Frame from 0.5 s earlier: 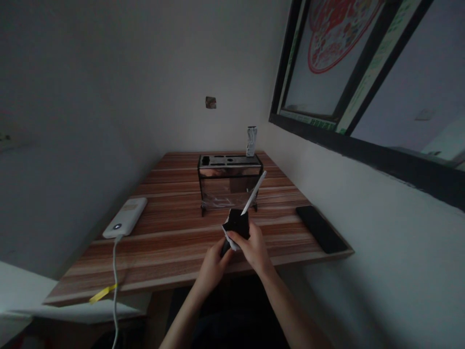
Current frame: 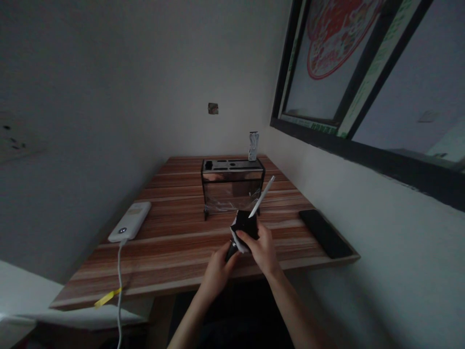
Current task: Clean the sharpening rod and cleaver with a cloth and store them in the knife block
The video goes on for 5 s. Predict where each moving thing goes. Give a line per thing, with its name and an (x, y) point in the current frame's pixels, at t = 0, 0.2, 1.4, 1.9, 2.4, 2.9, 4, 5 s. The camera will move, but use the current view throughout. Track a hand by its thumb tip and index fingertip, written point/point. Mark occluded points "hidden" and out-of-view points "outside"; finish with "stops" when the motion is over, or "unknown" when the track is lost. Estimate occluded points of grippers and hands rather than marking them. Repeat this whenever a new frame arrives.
steel sharpening rod with black handle: (250, 217) (246, 230) (255, 229) (244, 227) (250, 218) (255, 219) (255, 231) (248, 217)
black and white cloth: (244, 229) (250, 223) (291, 190) (254, 209) (242, 232) (248, 230) hidden (241, 231)
right hand: (238, 230)/(240, 222) (243, 224)/(244, 216) (287, 185)/(285, 187) (250, 210)/(248, 212) (235, 237)/(239, 226) (241, 233)/(244, 223) unknown

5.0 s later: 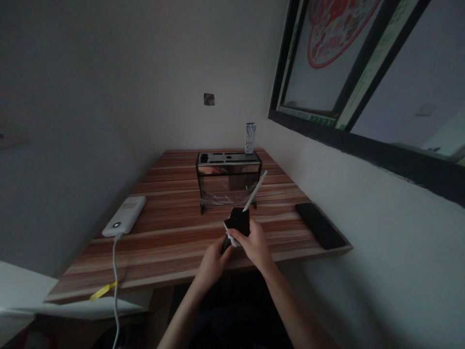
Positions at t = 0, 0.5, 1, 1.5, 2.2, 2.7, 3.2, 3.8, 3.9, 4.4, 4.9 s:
steel sharpening rod with black handle: (244, 210) (248, 211) (247, 223) (250, 223) (242, 223) (243, 212) (249, 213) (248, 224) (249, 223) (249, 224) (239, 225)
black and white cloth: (237, 224) (242, 223) (264, 201) (283, 186) (255, 204) (236, 224) (242, 224) (268, 200) (272, 196) (279, 189) (249, 208)
right hand: (229, 229)/(233, 218) (235, 224)/(238, 215) (258, 200)/(259, 199) (280, 182)/(278, 183) (250, 204)/(248, 207) (228, 229)/(231, 219) (236, 225)/(237, 218) (262, 199)/(261, 199) (267, 193)/(267, 195) (276, 185)/(275, 184) (244, 209)/(243, 207)

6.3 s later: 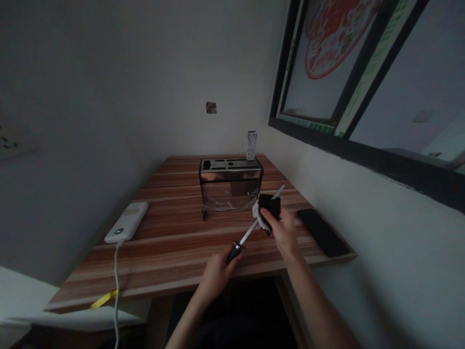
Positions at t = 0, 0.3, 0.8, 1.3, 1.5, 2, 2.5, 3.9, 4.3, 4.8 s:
steel sharpening rod with black handle: (251, 230) (252, 231) (253, 232) (244, 217) (246, 217) (250, 219) (250, 231) (251, 228) (245, 230) (245, 220)
black and white cloth: (267, 210) (282, 200) (285, 197) (241, 226) (239, 230) (244, 231) (266, 212) (285, 189) (256, 212) (240, 232)
right hand: (262, 210)/(260, 209) (277, 197)/(276, 198) (280, 195)/(278, 195) (234, 229)/(237, 219) (231, 236)/(234, 223) (237, 233)/(239, 223) (260, 212)/(260, 209) (282, 188)/(281, 186) (254, 212)/(254, 210) (231, 238)/(236, 224)

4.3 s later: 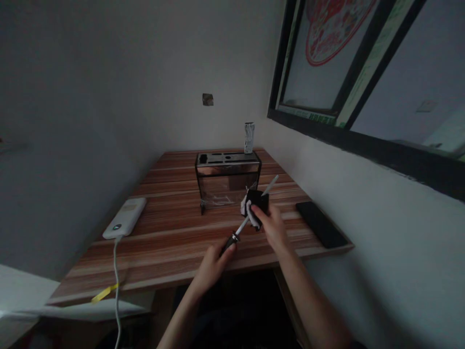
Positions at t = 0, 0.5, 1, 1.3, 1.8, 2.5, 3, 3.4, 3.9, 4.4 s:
steel sharpening rod with black handle: (243, 224) (243, 214) (245, 213) (247, 215) (243, 227) (249, 224) (243, 223) (245, 212) (249, 215) (246, 226)
black and white cloth: (254, 206) (238, 225) (238, 226) (239, 227) (255, 210) (283, 186) (256, 206) (237, 225) (242, 227) (261, 210)
right hand: (252, 206)/(252, 203) (229, 232)/(234, 218) (229, 231)/(235, 218) (230, 232)/(237, 217) (248, 210)/(250, 204) (281, 179)/(276, 183) (250, 204)/(249, 206) (229, 230)/(233, 216) (233, 230)/(237, 220) (253, 209)/(254, 205)

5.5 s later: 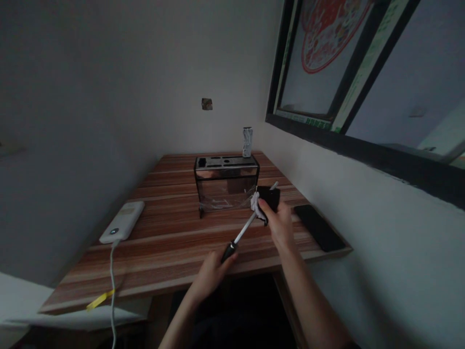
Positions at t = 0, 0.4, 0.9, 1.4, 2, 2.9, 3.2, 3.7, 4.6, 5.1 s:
steel sharpening rod with black handle: (246, 227) (238, 215) (243, 218) (241, 227) (248, 226) (239, 232) (246, 219) (247, 219) (249, 228) (248, 228)
black and white cloth: (265, 203) (233, 229) (236, 230) (245, 220) (273, 194) (250, 215) (238, 231) (239, 231) (278, 195) (280, 192)
left hand: (236, 254)/(234, 262) (232, 251)/(234, 253) (233, 253)/(236, 252) (234, 252)/(236, 253) (236, 254)/(238, 248) (234, 252)/(236, 254) (233, 253)/(236, 251) (233, 253)/(237, 250) (237, 255)/(240, 254) (236, 255)/(239, 255)
right hand: (259, 199)/(259, 201) (227, 230)/(230, 221) (228, 235)/(231, 222) (238, 221)/(241, 211) (268, 192)/(266, 192) (241, 217)/(241, 213) (229, 235)/(233, 224) (231, 234)/(234, 222) (272, 193)/(270, 194) (276, 187)/(272, 189)

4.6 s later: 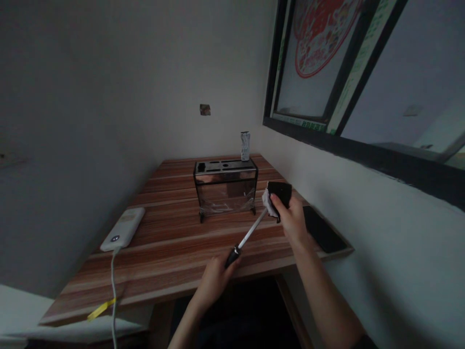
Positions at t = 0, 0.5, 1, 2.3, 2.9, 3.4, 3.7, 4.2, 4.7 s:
steel sharpening rod with black handle: (250, 232) (248, 232) (242, 217) (246, 228) (249, 232) (240, 233) (244, 222) (246, 224) (245, 235)
black and white cloth: (277, 198) (278, 195) (238, 229) (259, 208) (279, 193) (249, 219) (239, 234) (241, 235) (255, 222)
right hand: (271, 196)/(269, 197) (274, 190)/(271, 192) (231, 231)/(233, 226) (253, 208)/(252, 208) (277, 188)/(273, 190) (244, 218)/(241, 219) (231, 238)/(232, 230) (234, 238)/(235, 233) (249, 222)/(248, 219)

